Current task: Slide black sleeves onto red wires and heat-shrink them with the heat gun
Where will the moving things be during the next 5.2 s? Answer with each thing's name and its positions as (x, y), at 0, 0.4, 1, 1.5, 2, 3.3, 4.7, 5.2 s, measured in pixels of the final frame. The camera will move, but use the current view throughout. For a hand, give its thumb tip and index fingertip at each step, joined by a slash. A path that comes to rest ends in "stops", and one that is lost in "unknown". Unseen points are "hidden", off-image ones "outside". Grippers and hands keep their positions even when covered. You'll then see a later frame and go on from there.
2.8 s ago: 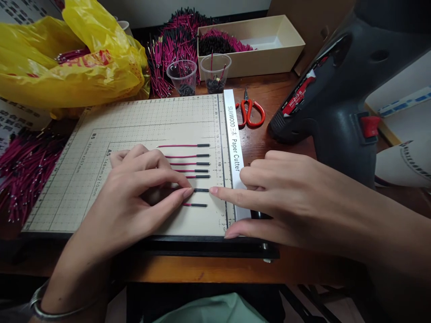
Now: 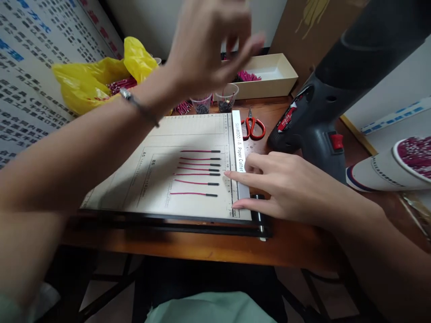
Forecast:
left hand: (250, 98)/(242, 101) (213, 162)/(211, 168) (210, 170)/(208, 175) (210, 169)/(206, 177) (212, 170)/(206, 177) (209, 165)/(205, 171) (209, 159)/(207, 165) (210, 161)/(207, 167)
right hand: (232, 200)/(228, 176) (232, 199)/(229, 181) (233, 197)/(232, 186) (232, 199)/(233, 187) (232, 201)/(231, 185) (228, 209)/(229, 179) (225, 204)/(230, 176) (226, 206)/(228, 173)

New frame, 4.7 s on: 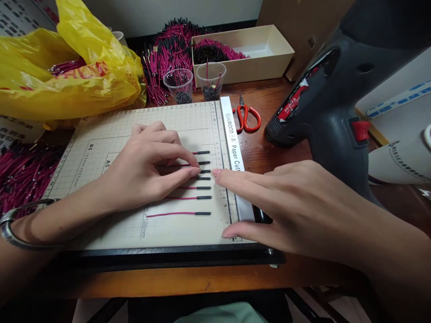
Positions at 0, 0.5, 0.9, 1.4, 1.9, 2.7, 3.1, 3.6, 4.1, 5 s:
left hand: (194, 165)/(193, 172) (197, 167)/(193, 174) (198, 167)/(194, 174) (196, 167)/(192, 174) (197, 156)/(192, 162) (198, 159)/(193, 166) (198, 159)/(193, 165) (197, 159)/(193, 166) (200, 145)/(193, 149) (201, 149)/(195, 156)
right hand: (221, 226)/(224, 184) (222, 229)/(221, 181) (220, 233)/(221, 180) (220, 229)/(227, 185) (217, 227)/(221, 169) (216, 235)/(221, 169) (214, 238)/(220, 170) (213, 239)/(219, 171) (209, 217)/(220, 152) (209, 223)/(220, 155)

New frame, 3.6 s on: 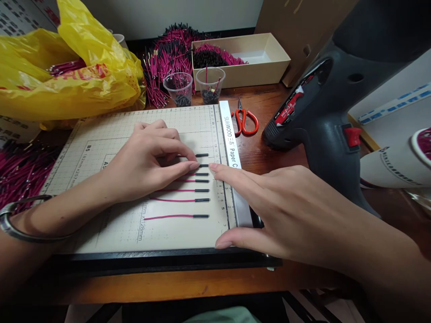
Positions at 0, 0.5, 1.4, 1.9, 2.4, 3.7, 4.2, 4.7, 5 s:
left hand: (196, 161)/(192, 168) (199, 148)/(192, 151) (200, 152)/(194, 158) (197, 157)/(190, 164) (197, 161)/(191, 167) (198, 159)/(192, 166) (193, 183)/(188, 187) (192, 216)/(186, 214) (193, 216)/(186, 216)
right hand: (211, 242)/(217, 174) (208, 220)/(219, 155) (207, 226)/(218, 157) (212, 255)/(222, 182) (209, 261)/(221, 183) (214, 244)/(222, 180) (225, 296)/(235, 229) (226, 301)/(239, 238) (223, 296)/(240, 227)

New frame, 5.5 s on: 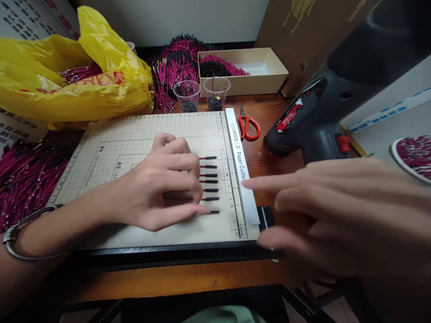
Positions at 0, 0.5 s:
dark grey heat gun: (342, 94) (387, 51)
red wire with black sleeve: (210, 213) (201, 214)
left hand: (208, 204)/(194, 203) (188, 145)/(170, 154)
right hand: (251, 225)/(278, 212) (309, 161)/(336, 123)

